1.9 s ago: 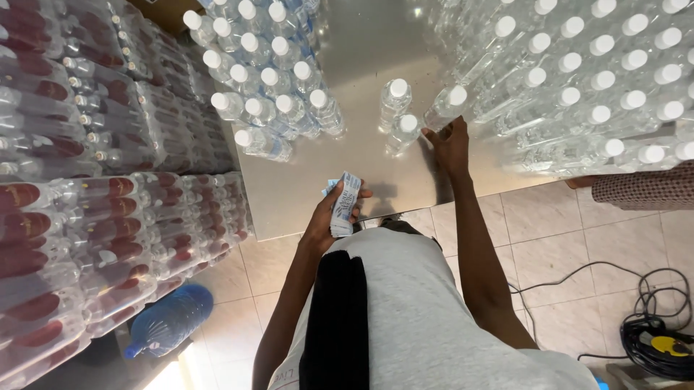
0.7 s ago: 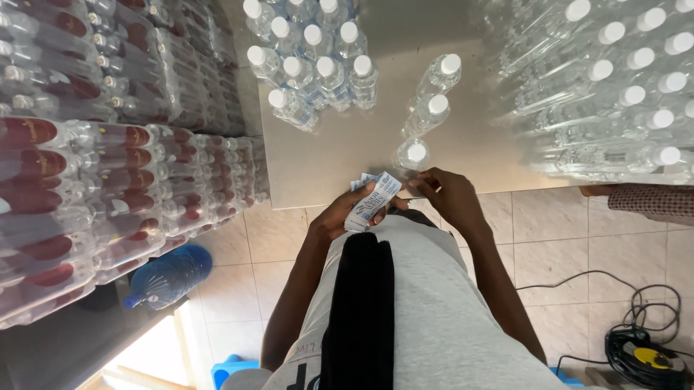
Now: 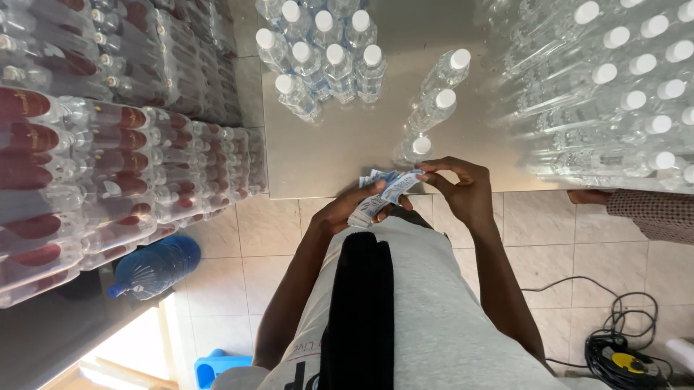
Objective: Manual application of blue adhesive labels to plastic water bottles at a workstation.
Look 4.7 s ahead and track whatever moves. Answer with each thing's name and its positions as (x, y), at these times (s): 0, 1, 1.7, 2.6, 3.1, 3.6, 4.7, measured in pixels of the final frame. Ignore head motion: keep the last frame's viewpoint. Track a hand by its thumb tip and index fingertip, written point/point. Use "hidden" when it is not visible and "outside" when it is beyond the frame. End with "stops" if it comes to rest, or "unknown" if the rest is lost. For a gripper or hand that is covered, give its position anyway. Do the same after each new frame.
stack of blue and white labels: (376, 199) (382, 199) (345, 219) (327, 213) (381, 200) (431, 207) (394, 195)
clear water bottle with white cap: (414, 149) (418, 145) (409, 146) (320, 103) stops
clear water bottle with white cap: (430, 113) (430, 113) (430, 113) (429, 112) (417, 132) (423, 133) (424, 131)
blue and white bottle label: (402, 182) (420, 143) (403, 149) (323, 109) stops
blue and white bottle label: hidden hidden hidden hidden hidden (447, 189) (424, 124)
left hand: (386, 175)/(409, 192) (383, 176)/(407, 187) (340, 199)/(366, 198) (319, 194)/(347, 189) (381, 177)/(405, 181) (438, 184)/(455, 190) (385, 181)/(409, 167)
right hand: (416, 178)/(420, 168) (409, 165)/(429, 123) (395, 165)/(407, 140) (403, 130)/(448, 108) (408, 161)/(428, 142) (447, 184)/(447, 158) (432, 141)/(435, 105)

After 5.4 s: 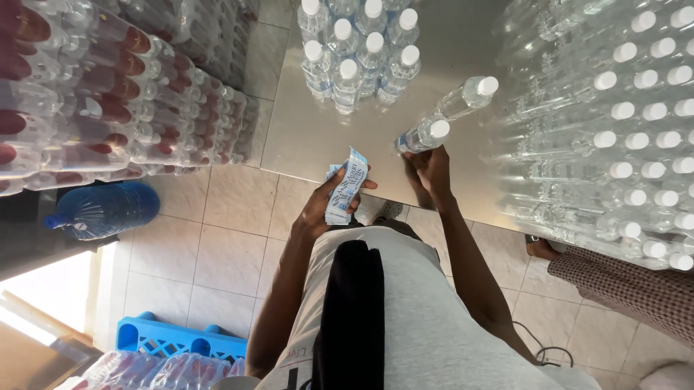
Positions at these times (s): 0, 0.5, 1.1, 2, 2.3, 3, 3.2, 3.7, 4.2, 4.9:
stack of blue and white labels: (346, 188) (324, 179) (377, 182) (418, 202) (402, 199) (390, 197) (382, 200) (363, 195) (332, 199) (298, 158)
clear water bottle with white cap: (422, 138) (375, 100) stops
clear water bottle with white cap: (464, 100) (464, 100) (443, 130) (450, 144) (450, 144) (447, 140) (450, 141) (435, 137) (416, 144) (326, 108)
blue and white bottle label: (414, 140) (373, 106) stops
blue and white bottle label: hidden hidden hidden (478, 176) (463, 138) (456, 137) (462, 136) (437, 135) (410, 147) (329, 114)
left hand: (341, 170)/(366, 169) (320, 161)/(346, 162) (377, 163)/(404, 175) (425, 181)/(442, 194) (405, 178)/(426, 177) (394, 175)/(414, 174) (385, 178)/(407, 178) (365, 173)/(388, 174) (330, 178)/(355, 175) (285, 135)/(304, 130)
right hand: (404, 154)/(423, 135) (394, 132)/(416, 116) (416, 140)/(447, 125) (474, 173)/(481, 160) (466, 126)/(470, 117) (445, 152)/(467, 120) (447, 151)/(484, 110) (423, 153)/(452, 119) (400, 163)/(419, 142) (376, 139)/(390, 120)

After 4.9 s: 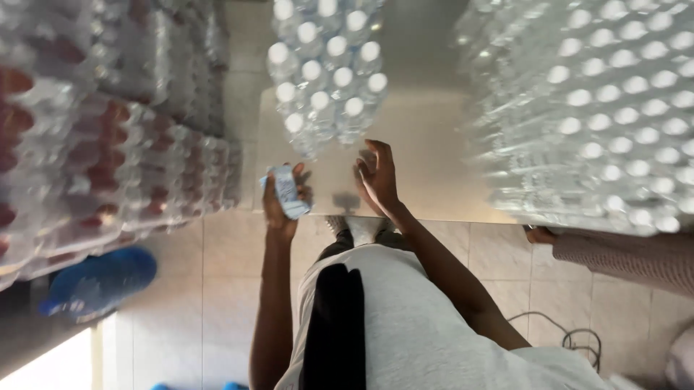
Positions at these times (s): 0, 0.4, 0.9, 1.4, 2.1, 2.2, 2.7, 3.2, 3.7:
stack of blue and white labels: (287, 192) (330, 204) (344, 219) (405, 204) (416, 212) (413, 212) (393, 206) (384, 210) (375, 215)
clear water bottle with white cap: hidden (519, 92) (499, 87) (418, 151) (428, 151) (428, 151) (428, 151) (429, 147) (419, 149)
blue and white bottle label: hidden hidden hidden hidden (425, 200) (427, 197) (441, 144) (434, 141) (415, 152)
left hand: (271, 173)/(288, 164) (321, 184)/(339, 178) (334, 200)/(354, 191) (404, 174)/(429, 185) (428, 180)/(443, 199) (424, 184)/(439, 199) (395, 186)/(414, 181) (384, 188)/(402, 183) (376, 194)/(395, 191)
right hand: (358, 160)/(367, 140) (486, 105)/(537, 96) (480, 87)/(517, 92) (409, 167)/(430, 147) (435, 194)/(434, 181) (438, 187)/(439, 178) (454, 128)/(453, 126) (432, 159)/(449, 125) (408, 167)/(422, 141)

